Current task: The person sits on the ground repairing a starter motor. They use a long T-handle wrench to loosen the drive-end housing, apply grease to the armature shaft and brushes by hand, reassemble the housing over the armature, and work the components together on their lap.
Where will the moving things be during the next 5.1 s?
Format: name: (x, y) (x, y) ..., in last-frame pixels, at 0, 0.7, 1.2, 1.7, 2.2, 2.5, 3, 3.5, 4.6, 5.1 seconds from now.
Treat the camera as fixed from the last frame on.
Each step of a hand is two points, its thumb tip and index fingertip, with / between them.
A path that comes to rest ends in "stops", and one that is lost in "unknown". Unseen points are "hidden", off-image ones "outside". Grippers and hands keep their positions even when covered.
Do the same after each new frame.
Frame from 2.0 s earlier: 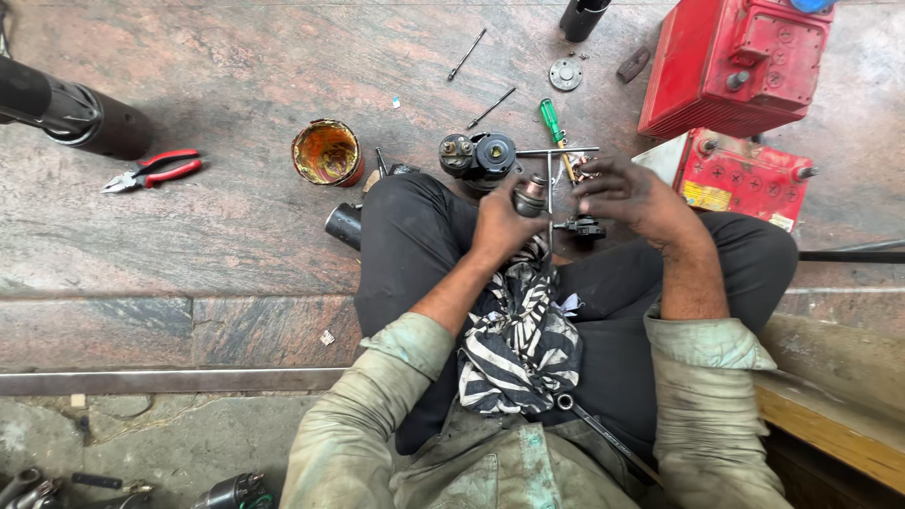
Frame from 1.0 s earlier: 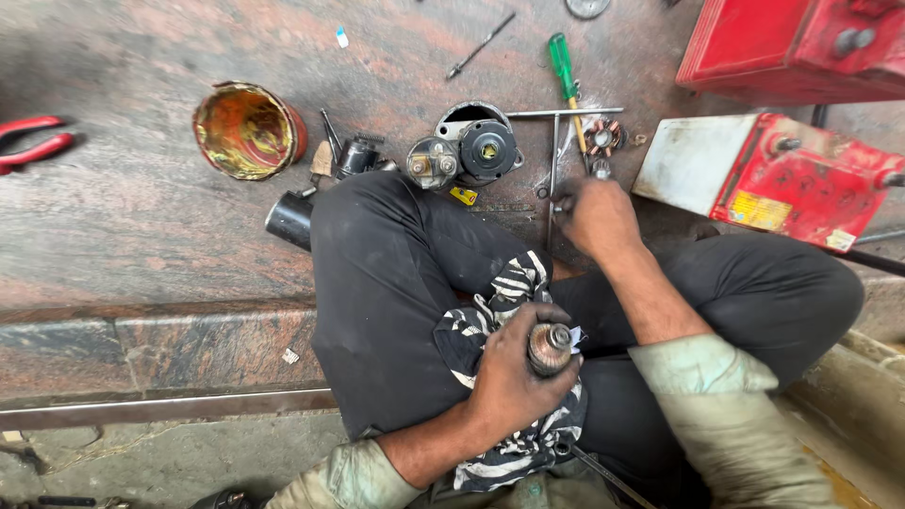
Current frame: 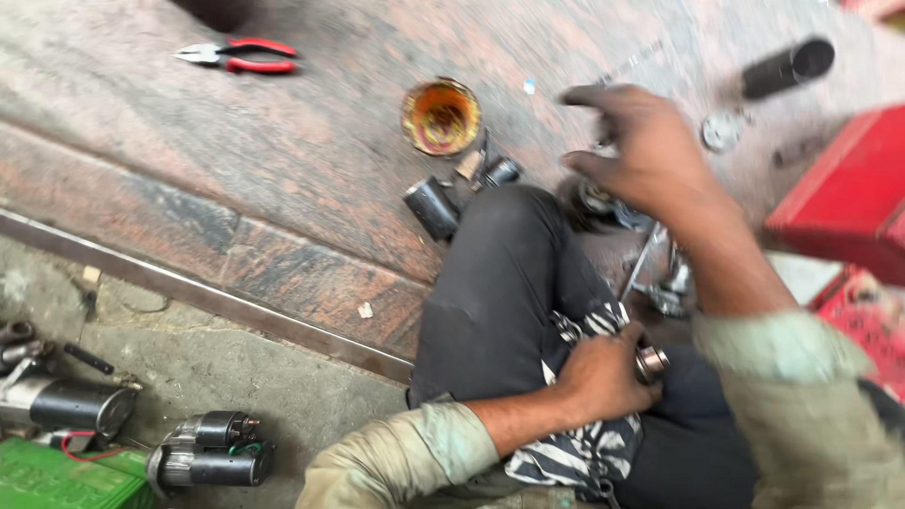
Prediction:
starter armature with copper commutator: (646, 365) (634, 346) (630, 345) (648, 384) (675, 404) (677, 397) (673, 398) (669, 401) (668, 417) (670, 416)
left hand: (657, 387)/(637, 338) (635, 371)/(614, 336) (633, 369)/(613, 323) (666, 399)/(662, 344) (692, 416)/(705, 372) (691, 410)/(703, 359) (693, 413)/(698, 348) (688, 425)/(697, 347) (681, 447)/(710, 360) (689, 454)/(711, 360)
right hand: (572, 165)/(569, 97) (461, 168)/(442, 129) (448, 153)/(421, 107) (701, 442)/(736, 393) (688, 464)/(714, 419) (685, 441)/(702, 408) (694, 452)/(720, 418) (676, 459)/(689, 436) (700, 456)/(719, 432) (703, 448)/(704, 425)

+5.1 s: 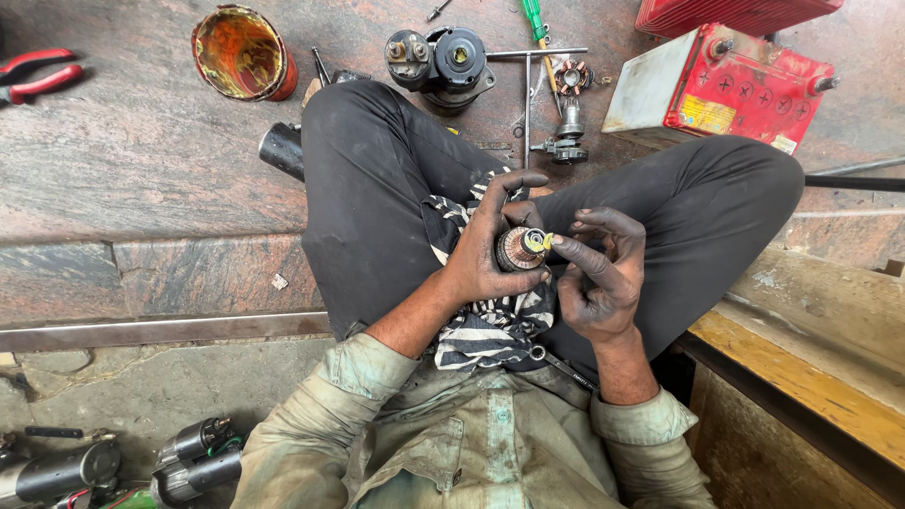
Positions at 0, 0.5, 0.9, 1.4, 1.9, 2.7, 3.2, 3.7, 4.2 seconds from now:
left hand: (548, 274)/(539, 176) (546, 276)/(541, 190) (542, 282)/(535, 186) (536, 277)/(539, 186) (529, 276)/(539, 188) (535, 265)/(538, 182) (524, 240)/(541, 182) (513, 239)/(531, 175) (516, 251)/(540, 185)
right hand: (579, 265)/(554, 241) (580, 279)/(576, 246) (564, 279)/(551, 237) (553, 277)/(541, 231) (565, 277)/(548, 246) (561, 296)/(568, 227) (550, 289)/(554, 211) (545, 287)/(545, 225) (560, 285)/(556, 231)

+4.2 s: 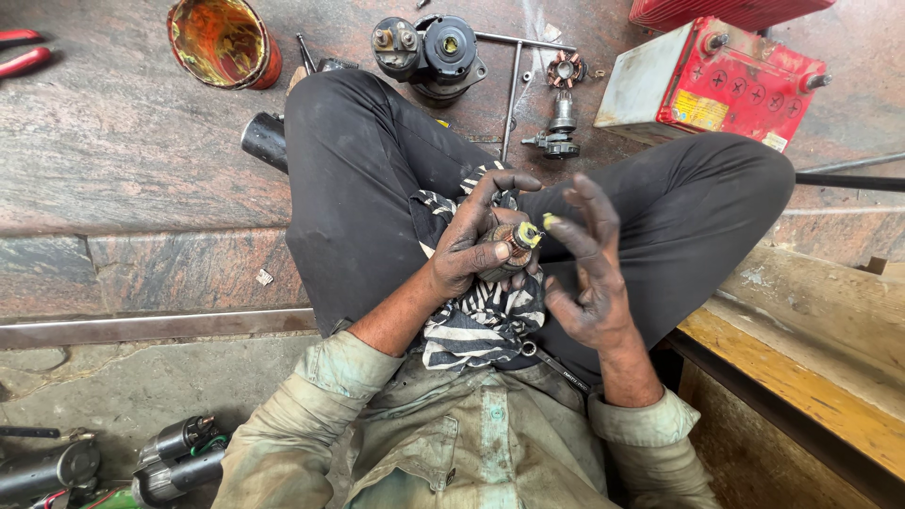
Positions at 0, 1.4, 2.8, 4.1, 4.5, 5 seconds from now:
left hand: (507, 250)/(532, 181) (508, 246)/(534, 183) (480, 244)/(547, 190) (509, 249)/(526, 180) (514, 237)/(522, 171) (521, 252)/(526, 172)
right hand: (551, 283)/(548, 228) (541, 274)/(536, 230) (540, 283)/(531, 243) (531, 285)/(549, 210) (544, 281)/(537, 226) (542, 285)/(536, 226)

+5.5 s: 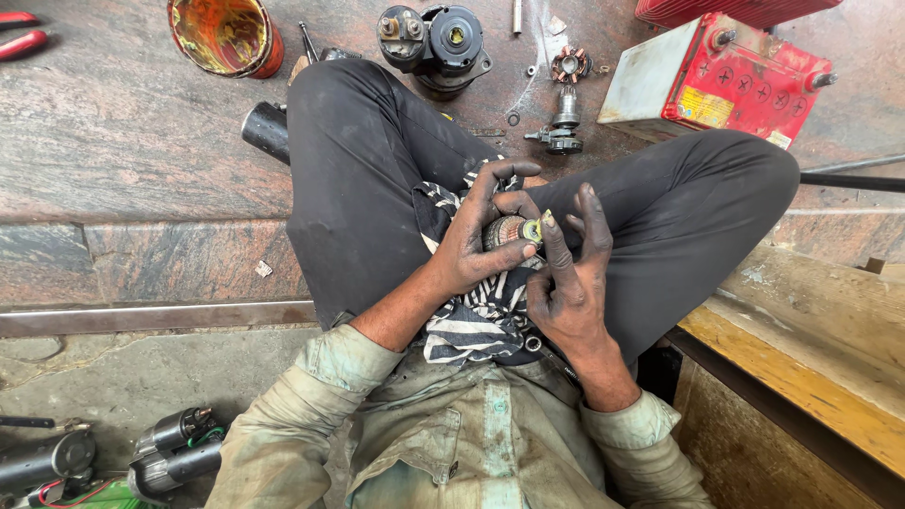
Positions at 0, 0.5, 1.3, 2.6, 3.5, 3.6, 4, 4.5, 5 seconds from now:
starter armature with copper commutator: (512, 236) (513, 239) (518, 238) (517, 237) (521, 232) (520, 230) (515, 226) (514, 218) (503, 186)
left hand: (535, 248)/(531, 166) (540, 253)/(537, 168) (529, 248)/(534, 162) (520, 236)/(532, 159) (520, 212)/(525, 150) (519, 213)/(522, 149) (512, 210)/(512, 143) (483, 194)/(500, 142) (523, 203)/(495, 155)
right hand: (551, 266)/(544, 220) (567, 273)/(567, 227) (548, 274)/(539, 224) (549, 275)/(539, 225) (541, 266)/(547, 205) (542, 267)/(542, 205) (551, 275)/(562, 216) (530, 277)/(514, 223) (216, 143)/(198, 64)

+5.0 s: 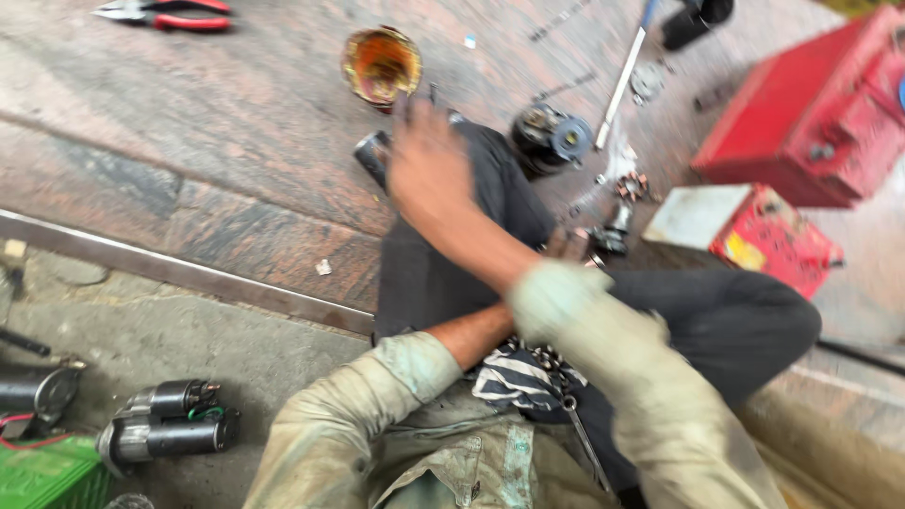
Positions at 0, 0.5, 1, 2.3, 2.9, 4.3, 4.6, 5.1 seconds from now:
starter armature with copper commutator: (583, 262) hidden hidden (568, 248) stops
left hand: (595, 280)/(585, 235) (594, 201)/(579, 219) (594, 245)/(584, 231) (555, 207)/(570, 212) (551, 205)/(568, 211) (556, 210)/(567, 216) (555, 212)/(568, 219) (561, 211)/(575, 220)
right hand: (385, 153)/(406, 95) (346, 101)/(351, 108) (327, 144)/(357, 123) (608, 175)/(621, 167) (613, 176)/(617, 168) (568, 179)/(570, 169) (579, 178)/(588, 145) (654, 172)/(640, 170)

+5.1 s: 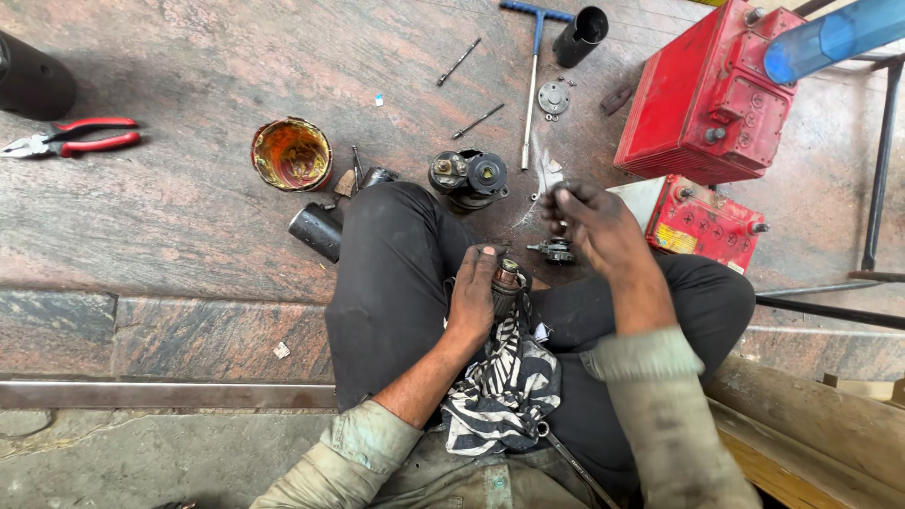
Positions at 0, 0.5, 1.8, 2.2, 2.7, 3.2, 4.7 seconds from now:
starter armature with copper commutator: (505, 283) (513, 292) (533, 318) (532, 314) (526, 316) (535, 306) hidden
small dark washer ring: hidden (620, 327) (555, 320) (545, 319) (540, 322) (547, 311) hidden
left hand: (487, 251)/(505, 254) (500, 257)/(520, 259) (535, 308)/(545, 276) (539, 312)/(547, 274) (537, 324)/(547, 272) (537, 315)/(545, 270) (530, 298)/(542, 262)
right hand: (563, 194)/(552, 194) (623, 336)/(627, 310) (559, 328)/(555, 308) (548, 332)/(553, 313) (545, 333)/(549, 319) (551, 331)/(560, 319) (526, 283)/(535, 281)

